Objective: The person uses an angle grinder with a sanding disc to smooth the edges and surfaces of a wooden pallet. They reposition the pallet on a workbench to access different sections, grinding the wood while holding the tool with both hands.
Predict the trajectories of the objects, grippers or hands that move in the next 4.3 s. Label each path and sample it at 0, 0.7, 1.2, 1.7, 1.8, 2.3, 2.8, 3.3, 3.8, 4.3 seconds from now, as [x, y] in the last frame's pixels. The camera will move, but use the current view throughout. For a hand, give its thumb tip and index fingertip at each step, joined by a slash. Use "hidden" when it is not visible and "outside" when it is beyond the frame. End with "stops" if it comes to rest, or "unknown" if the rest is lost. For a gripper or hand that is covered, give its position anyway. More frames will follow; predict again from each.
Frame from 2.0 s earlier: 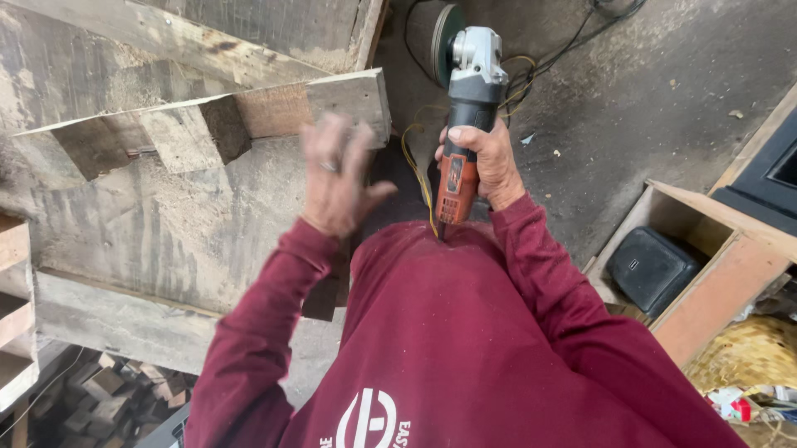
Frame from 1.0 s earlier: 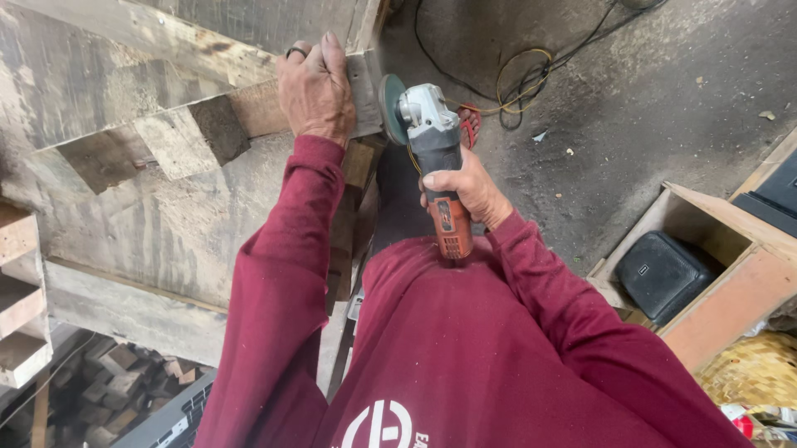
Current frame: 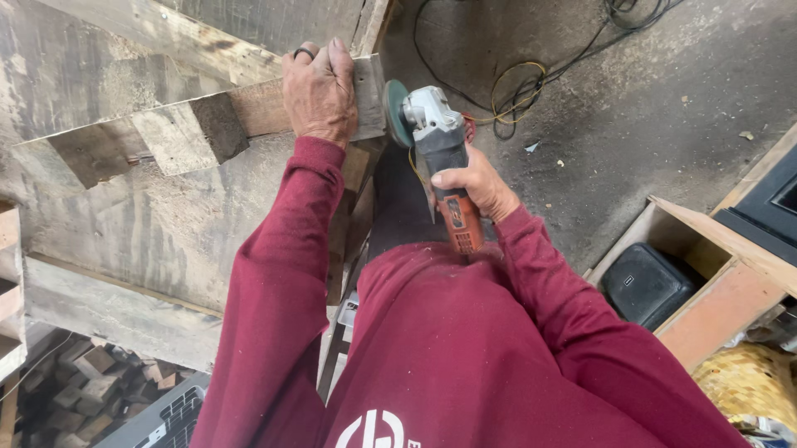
orange and black angle grinder: [445, 162] [446, 149] [443, 134] [444, 124] [449, 124] [446, 126] [440, 117] [444, 132] [440, 134] [436, 116]
right hand: [438, 176]/[430, 155] [439, 165]/[430, 143] [439, 155]/[429, 133] [436, 140]/[428, 121] [440, 141]/[429, 121] [441, 140]/[429, 125] [437, 133]/[432, 126] [436, 144]/[433, 134] [435, 150]/[427, 137] [429, 131]/[428, 123]

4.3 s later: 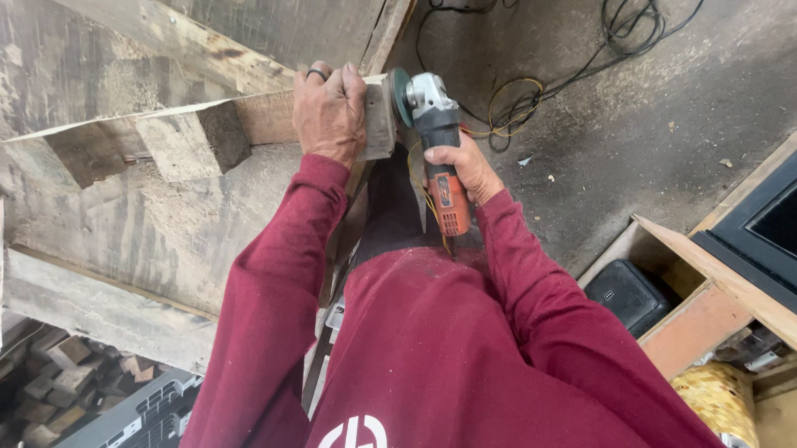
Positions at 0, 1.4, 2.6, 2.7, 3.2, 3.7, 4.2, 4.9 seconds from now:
orange and black angle grinder: [440, 142] [452, 182] [452, 167] [451, 147] [447, 149] [448, 179] [446, 188] [450, 161]
right hand: [433, 157]/[431, 147] [446, 202]/[437, 180] [447, 175]/[437, 167] [446, 163]/[437, 155] [445, 159]/[435, 153] [444, 193]/[434, 180] [442, 204]/[431, 189] [442, 172]/[435, 164]

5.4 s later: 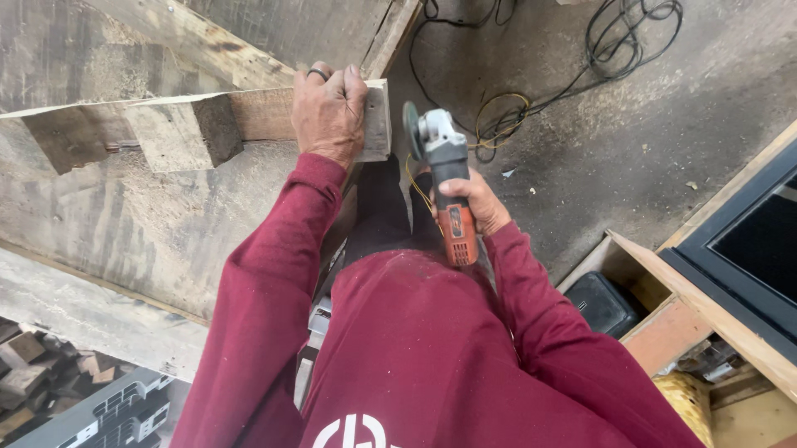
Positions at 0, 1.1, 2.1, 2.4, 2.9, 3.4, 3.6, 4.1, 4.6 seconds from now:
orange and black angle grinder: [448, 174] [442, 158] [445, 178] [446, 158] [446, 170] [439, 195] [461, 181] [453, 93] outside
left hand: [352, 66]/[351, 86] [354, 69]/[349, 87] [354, 60]/[350, 79] [353, 61]/[349, 82] [353, 62]/[350, 85] [348, 61]/[345, 73] [338, 82]/[331, 65] [443, 234]/[420, 173] [400, 180]/[357, 96]
right hand: [446, 183]/[431, 170] [436, 175]/[429, 163] [440, 187]/[432, 172] [441, 171]/[430, 163] [443, 181]/[431, 174] [436, 207]/[433, 192] [454, 198]/[451, 181] [431, 123]/[442, 87] [352, 19]/outside

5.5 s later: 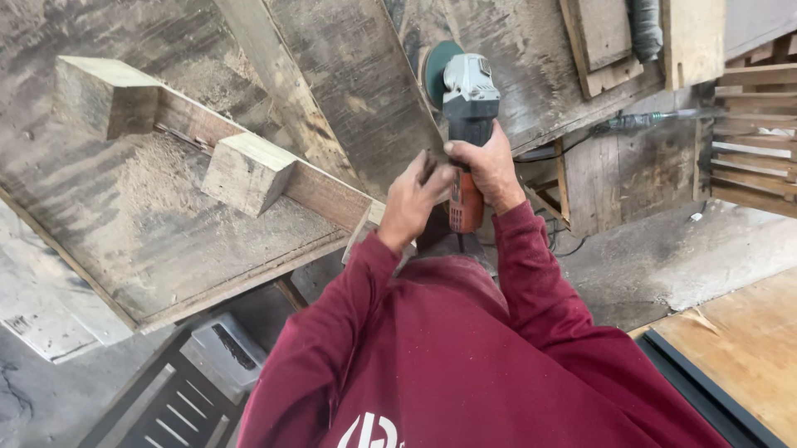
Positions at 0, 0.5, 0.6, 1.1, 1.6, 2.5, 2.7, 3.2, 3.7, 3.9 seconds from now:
orange and black angle grinder: [470, 128] [467, 161] [470, 168] [474, 157] [477, 150] [483, 142] [484, 140] [517, 63] [510, 39] [507, 37]
left hand: [459, 179]/[432, 151] [485, 165]/[482, 156] [487, 172]/[483, 162] [491, 154]/[490, 151] [495, 143]/[495, 145] [504, 137]/[501, 138] [505, 135]/[500, 135] [539, 64]/[509, 71] [365, 128]/[327, 107] [300, 163]/[238, 125]
right hand: [451, 143]/[465, 117] [454, 196]/[476, 152] [460, 210]/[474, 166] [466, 197]/[478, 161] [473, 190]/[481, 154] [487, 183]/[489, 146] [488, 182]/[489, 142] [515, 114]/[521, 84] [492, 100]/[512, 59] [410, 240]/[400, 200]

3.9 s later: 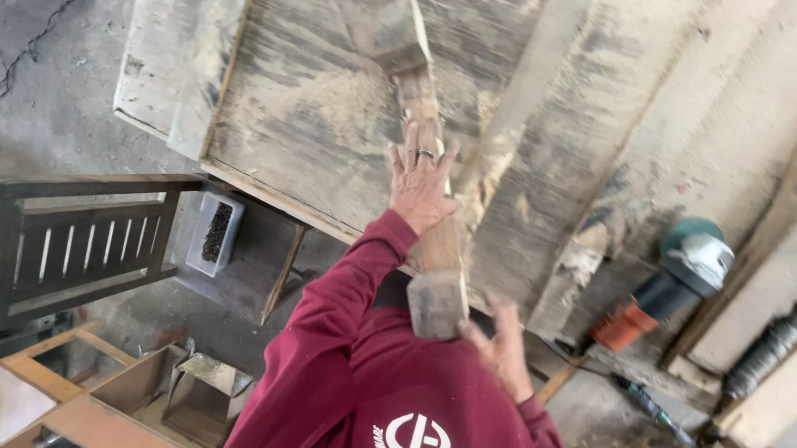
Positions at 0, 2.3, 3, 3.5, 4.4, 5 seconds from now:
reddish pallet plank with three pale blocks: [421, 162] outside hidden hidden hidden hidden
weathered pallet plank with stamped block: hidden hidden hidden outside outside [555, 185]
left hand: [463, 205]/[462, 144] outside [679, 192]/[695, 183] [735, 158]/[749, 134] [723, 163]/[743, 139] [470, 120]/[492, 123]
right hand: [466, 327]/[488, 293] outside [704, 180]/[707, 169] outside outside [596, 266]/[591, 252]

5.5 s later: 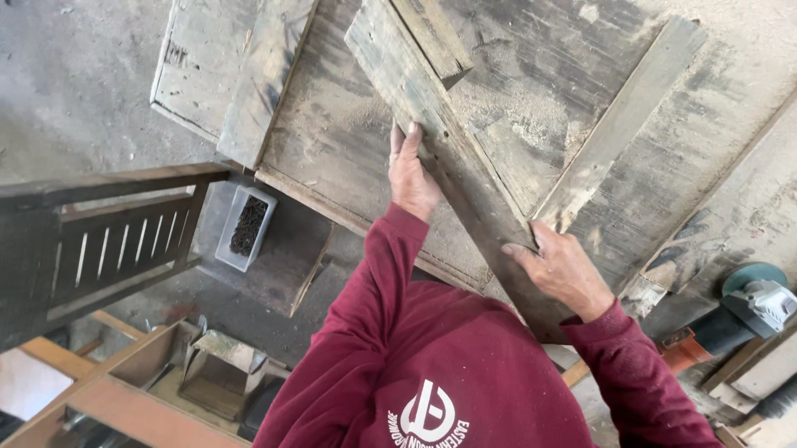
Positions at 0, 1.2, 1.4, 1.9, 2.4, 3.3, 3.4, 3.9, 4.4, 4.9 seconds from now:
weathered pallet plank with stamped block: [467, 174] [489, 145] [486, 147] [482, 147] [466, 152] [437, 126] [421, 134] [400, 135] [406, 147] [408, 139]
left hand: [414, 128]/[404, 111] [480, 93]/[482, 91] [485, 88]/[487, 86] [484, 95]/[480, 89] [441, 97]/[460, 84] [377, 121]/[370, 108] [366, 125]/[360, 109] [486, 165]/[486, 85] [532, 191]/[547, 99] [533, 190]/[556, 100]
right hand: [510, 253]/[530, 241] [520, 174]/[501, 191] [521, 178]/[499, 198] [506, 198]/[514, 172] [530, 206]/[529, 140] [584, 80]/[594, 75] [578, 87]/[582, 84] [571, 89]/[572, 95] [566, 106]/[569, 116] [568, 124]/[591, 104]

